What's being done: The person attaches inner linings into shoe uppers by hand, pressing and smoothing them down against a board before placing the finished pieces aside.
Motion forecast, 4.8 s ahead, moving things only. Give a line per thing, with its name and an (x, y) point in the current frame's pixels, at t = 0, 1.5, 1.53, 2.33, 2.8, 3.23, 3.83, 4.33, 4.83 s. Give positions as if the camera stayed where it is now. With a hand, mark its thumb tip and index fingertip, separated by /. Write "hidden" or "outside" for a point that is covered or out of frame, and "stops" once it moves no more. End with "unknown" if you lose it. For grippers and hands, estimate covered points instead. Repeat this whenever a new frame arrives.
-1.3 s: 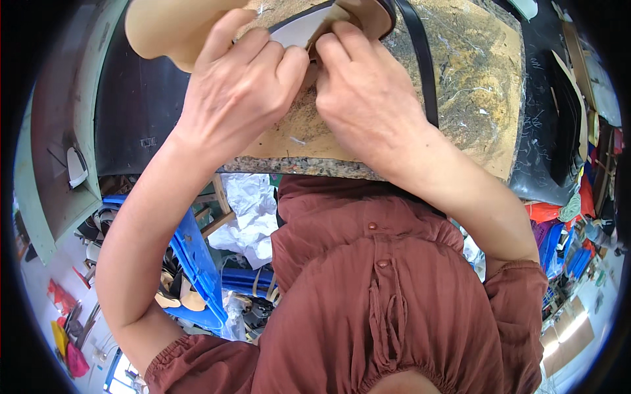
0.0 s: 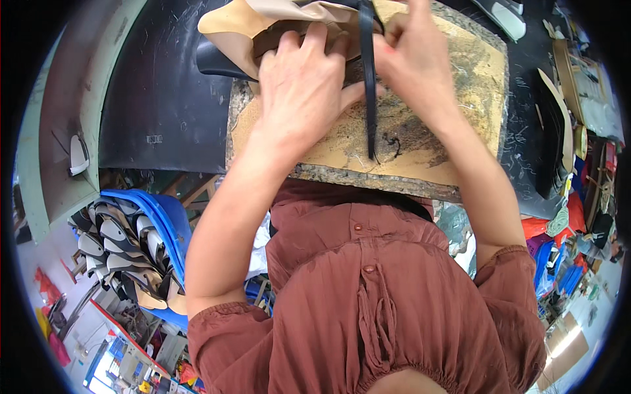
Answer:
black and white shoe upper with tan lining: (281, 34) (378, 40) (380, 37) (365, 54) (349, 67) (340, 80) (327, 86) (364, 108) (384, 95)
left hand: (356, 77)/(341, 46) (251, 42)/(303, 63) (263, 40)/(312, 75) (320, 29)/outside (333, 97)/(318, 81) (321, 130)/(321, 128) (307, 137)/(315, 122) (324, 110)/(328, 85) (360, 84)/(350, 67)
right hand: (376, 32)/(390, 5) (363, 148)/(381, 134) (355, 157)/(372, 141) (396, 91)/(400, 85) (386, 95)/(384, 82) (376, 68)/(375, 62) (367, 85)/(372, 76) (412, 102)/(400, 92) (413, 89)/(412, 84)

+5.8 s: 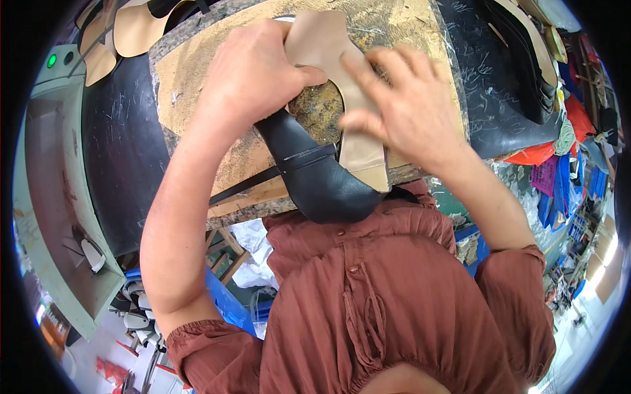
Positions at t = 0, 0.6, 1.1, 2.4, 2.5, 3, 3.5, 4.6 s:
black and white shoe upper with tan lining: (330, 113) (330, 89) (338, 86) (445, 95) (426, 107) (355, 78) (358, 86) (323, 102)
left hand: (315, 73)/(292, 55) (321, 63)/(295, 53) (326, 43)/(301, 28) (404, 110)/(424, 23) (391, 123)/(410, 52) (325, 123)/(289, 87) (331, 61)/(311, 72) (282, 197)/(287, 183)
right hand: (349, 126)/(361, 66) (369, 143)/(367, 82) (388, 80)/(399, 35) (496, 58)/(489, 24) (453, 54)/(444, 32) (386, 82)/(381, 57) (362, 118)/(353, 61) (296, 71)/(338, 46)

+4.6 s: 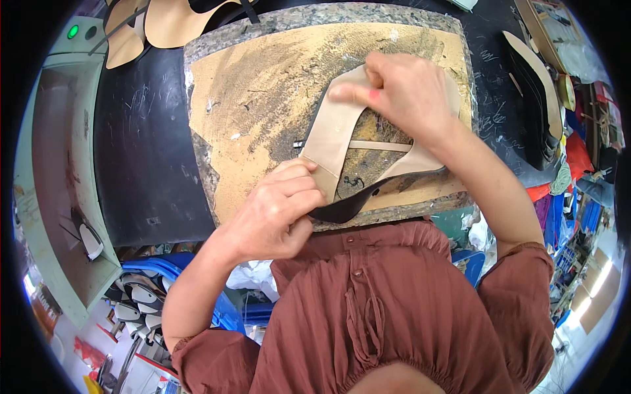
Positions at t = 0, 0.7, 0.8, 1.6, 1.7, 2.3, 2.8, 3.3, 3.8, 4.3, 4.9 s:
black and white shoe upper with tan lining: (355, 133) (367, 115) (359, 114) (588, 91) (536, 74) stops
black and white shoe upper with tan lining: (90, 239) (90, 239) (90, 239) (90, 239) (90, 239) (90, 239) (90, 239) (90, 239) (90, 239) (90, 239) (256, 181)
black and white shoe upper with tan lining: (182, 22) (182, 22) (182, 22) (182, 22) (182, 22) (182, 22) (182, 22) (182, 22) (184, 12) (71, 157) (74, 156)
left hand: (307, 217)/(315, 206) (308, 218)/(310, 200) (310, 220)/(329, 192) (179, 207)/(180, 187) (193, 220)/(189, 193) unknown
right hand: (336, 101)/(377, 82) (379, 204)/(373, 140) (409, 130)/(418, 87) (567, 119)/(570, 115) (535, 127)/(537, 121) unknown

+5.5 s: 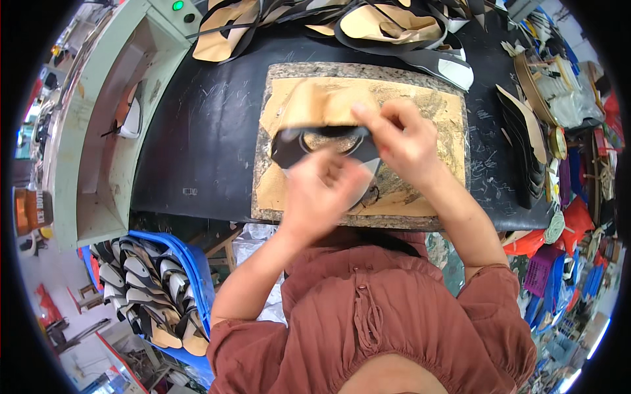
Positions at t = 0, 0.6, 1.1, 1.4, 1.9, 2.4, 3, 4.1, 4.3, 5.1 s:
black and white shoe upper with tan lining: (320, 138) (342, 133) (339, 106) (351, 105) (375, 225) (363, 115) (372, 129) (342, 113) (340, 113) (325, 108)
left hand: (357, 168)/(352, 166) (292, 111)/(317, 98) (354, 134)/(363, 96) (323, 128)/(342, 89) (401, 223)/(384, 179) (346, 144)/(347, 141) (336, 132)/(332, 127) (310, 128)/(318, 123) (310, 130)/(315, 124) (309, 146)/(310, 142)
right hand: (380, 130)/(358, 113) (411, 63)/(393, 84) (390, 45)/(386, 44) (396, 133)/(392, 128) (414, 214)/(418, 205) (392, 158)/(399, 152) (391, 142)/(399, 141) (357, 156)/(355, 148) (352, 154)/(349, 145) (341, 163)/(343, 157)

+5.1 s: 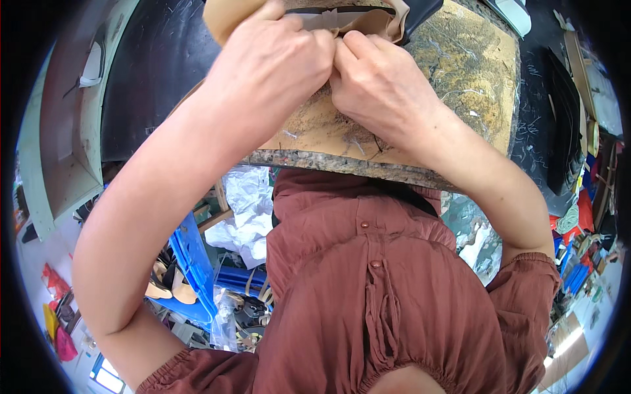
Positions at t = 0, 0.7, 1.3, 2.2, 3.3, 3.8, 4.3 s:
black and white shoe upper with tan lining: (330, 18) (309, 27) (291, 33) (276, 21) (341, 38) (385, 25) (434, 59)
left hand: (302, 58)/(304, 52) (277, 53)/(266, 50) (253, 63)/(247, 58) (339, 80)/(324, 58) (159, 24)/(253, 12) (204, 3)/(317, 3) (391, 11)/(373, 6)
right hand: (350, 85)/(353, 78) (315, 120)/(325, 87) (287, 136)/(298, 67) (365, 10)/outside (361, 164)/(366, 145) (346, 152)/(357, 130) (381, 213)/(391, 203)

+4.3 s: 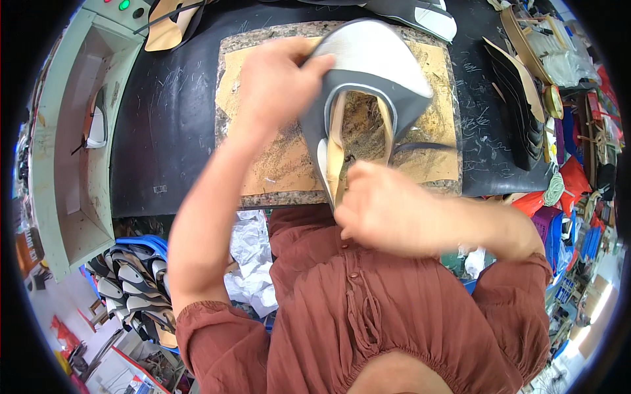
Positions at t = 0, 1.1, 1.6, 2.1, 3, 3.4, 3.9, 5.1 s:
black and white shoe upper with tan lining: (363, 98) (318, 107) (322, 143) (322, 142) (330, 141) (333, 132) (338, 126) (374, 128)
left hand: (326, 69)/(314, 68) (293, 117)/(287, 111) (303, 182)/(293, 159) (310, 167)/(298, 148) (292, 156)/(286, 144) (284, 119)/(283, 120) (294, 108)/(292, 109) (375, 125)/(361, 85)
right hand: (350, 228)/(357, 218) (341, 103)/(336, 92) (360, 143)/(353, 132) (355, 134)/(348, 124) (377, 130)/(370, 124) (375, 116)/(372, 111) (370, 110)/(371, 106) (404, 120)/(411, 123)

